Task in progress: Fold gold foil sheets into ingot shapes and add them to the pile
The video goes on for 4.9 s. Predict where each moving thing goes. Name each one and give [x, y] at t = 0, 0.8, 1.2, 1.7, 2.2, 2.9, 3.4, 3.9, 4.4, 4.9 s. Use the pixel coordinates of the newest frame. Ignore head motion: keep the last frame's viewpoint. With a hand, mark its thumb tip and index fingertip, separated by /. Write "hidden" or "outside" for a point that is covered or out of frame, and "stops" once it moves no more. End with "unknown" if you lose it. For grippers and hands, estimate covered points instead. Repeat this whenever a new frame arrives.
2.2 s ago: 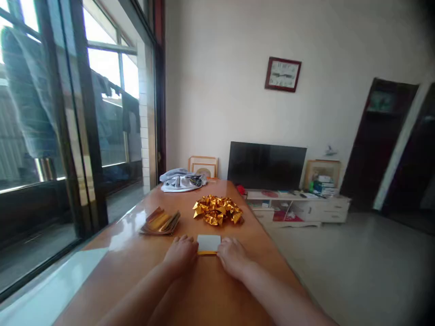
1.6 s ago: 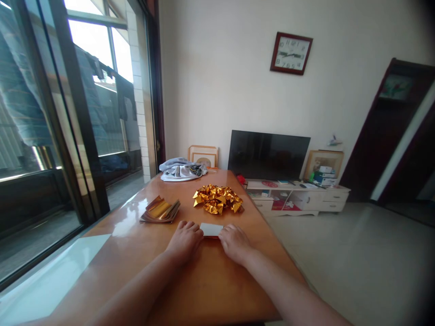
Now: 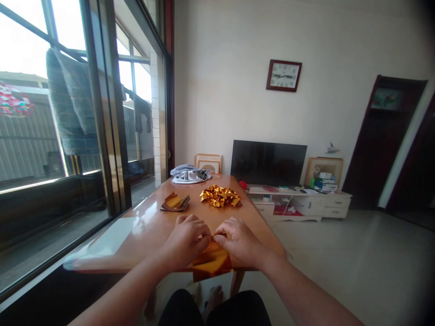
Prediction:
gold foil sheet with white back: [211, 260] [222, 253] [215, 246] [220, 246] [215, 247] [218, 248] [218, 248] [219, 246] [217, 241] [219, 236]
left hand: [209, 237]/[208, 243] [187, 238]/[188, 242] [217, 238]/[220, 243] [218, 238]/[218, 240] [214, 235]/[219, 235] [215, 234]/[219, 232] [210, 240]/[214, 240] [212, 241]/[216, 242] [220, 258]/[217, 241] [217, 238]/[215, 244]
right hand: [217, 237]/[218, 238] [229, 236]/[231, 243] [221, 239]/[224, 247] [230, 236]/[229, 225] [234, 252]/[224, 239] [225, 239]/[220, 234] [224, 238]/[219, 235] [228, 241]/[224, 235] [230, 247]/[228, 249] [229, 232]/[226, 237]

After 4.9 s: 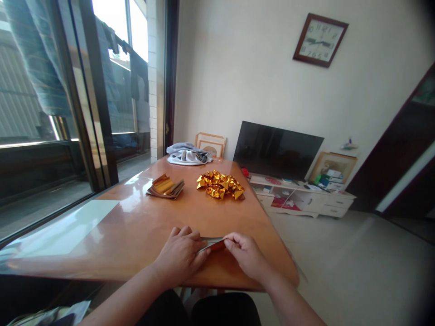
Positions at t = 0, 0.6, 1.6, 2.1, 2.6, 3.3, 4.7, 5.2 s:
left hand: [210, 250]/[207, 254] [203, 242]/[211, 230] [198, 240]/[203, 241] [198, 243]/[203, 244] [200, 244]/[202, 247] [204, 254]/[207, 256] [221, 268]/[215, 246] [214, 259]/[215, 254]
right hand: [227, 242]/[223, 247] [224, 237]/[224, 236] [213, 258]/[212, 244] [212, 257]/[213, 247] [212, 258]/[213, 244] [212, 258]/[213, 244] [220, 234]/[217, 234] [213, 252]/[211, 239]

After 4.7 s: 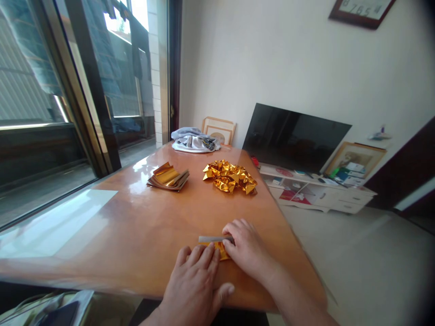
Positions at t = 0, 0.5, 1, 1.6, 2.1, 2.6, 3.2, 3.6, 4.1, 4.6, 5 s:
left hand: [231, 286]/[224, 254] [223, 275]/[224, 266] [222, 281]/[224, 256] [224, 293]/[227, 257] [222, 293]/[229, 260] [222, 295]/[226, 264] [213, 306]/[221, 268] [194, 306]/[204, 271] [178, 278]/[185, 272] [194, 265]/[201, 264] [206, 251]/[210, 245]
right hand: [230, 239]/[226, 239] [222, 263]/[218, 245] [227, 272]/[233, 242] [220, 289]/[225, 249] [215, 299]/[221, 254] [227, 286]/[236, 254] [209, 292]/[224, 254] [208, 294]/[223, 254] [207, 293]/[220, 256] [209, 292]/[216, 262] [211, 292]/[215, 261]

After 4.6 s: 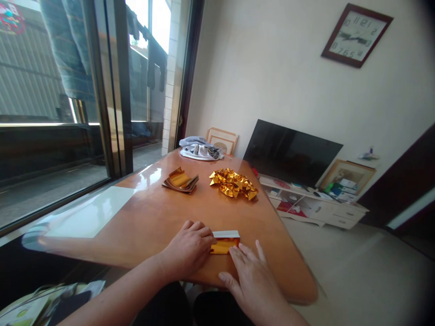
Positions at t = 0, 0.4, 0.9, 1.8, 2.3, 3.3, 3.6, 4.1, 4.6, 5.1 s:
left hand: [213, 250]/[217, 251] [219, 242]/[221, 238] [221, 236]/[224, 237] [213, 241]/[221, 246] [205, 238]/[217, 234] [206, 236]/[215, 231] [213, 234]/[216, 230] stops
right hand: [223, 274]/[227, 252] [225, 274]/[226, 251] [226, 274]/[227, 250] [225, 251]/[223, 249] [221, 251]/[219, 251] [226, 240]/[226, 247] [225, 241]/[227, 247] [228, 250]/[220, 245] stops

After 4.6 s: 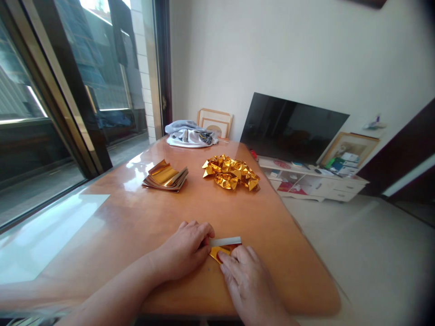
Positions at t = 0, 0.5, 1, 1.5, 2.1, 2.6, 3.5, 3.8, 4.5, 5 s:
gold foil sheet with white back: [222, 248] [222, 249] [222, 248] [225, 249] [229, 254] [232, 255] [228, 254] [232, 256] stops
left hand: [207, 246]/[211, 243] [205, 248]/[213, 241] [208, 248]/[212, 243] [212, 248]/[218, 254] [213, 250]/[218, 254] [216, 255]/[219, 253] [203, 249]/[211, 241] [217, 262]/[221, 265] [228, 268]/[222, 265] [227, 262]/[224, 265]
right hand: [228, 268]/[217, 255] [228, 267]/[218, 255] [229, 266]/[218, 256] [228, 267]/[219, 256] [232, 284]/[224, 273] [233, 286]/[227, 282] [233, 286]/[231, 287] [232, 285]/[229, 284] [260, 268]/[252, 264] [251, 260]/[243, 261]

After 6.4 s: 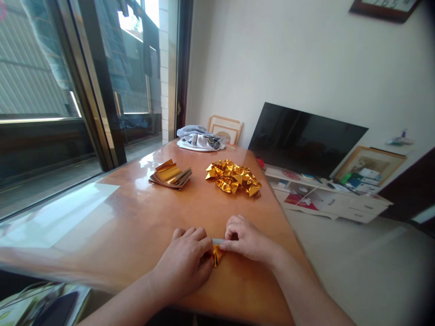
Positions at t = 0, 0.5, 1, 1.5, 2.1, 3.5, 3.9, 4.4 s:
left hand: [211, 258]/[211, 260] [210, 258]/[211, 261] [213, 257]/[219, 253] [212, 257]/[215, 261] [214, 256]/[216, 258] stops
right hand: [221, 247]/[230, 244] [222, 244]/[232, 244] [223, 244]/[232, 244] [223, 246]/[233, 245] [223, 246]/[232, 244] [230, 244]/[235, 237] [237, 238]/[236, 238] [232, 273]/[218, 255]

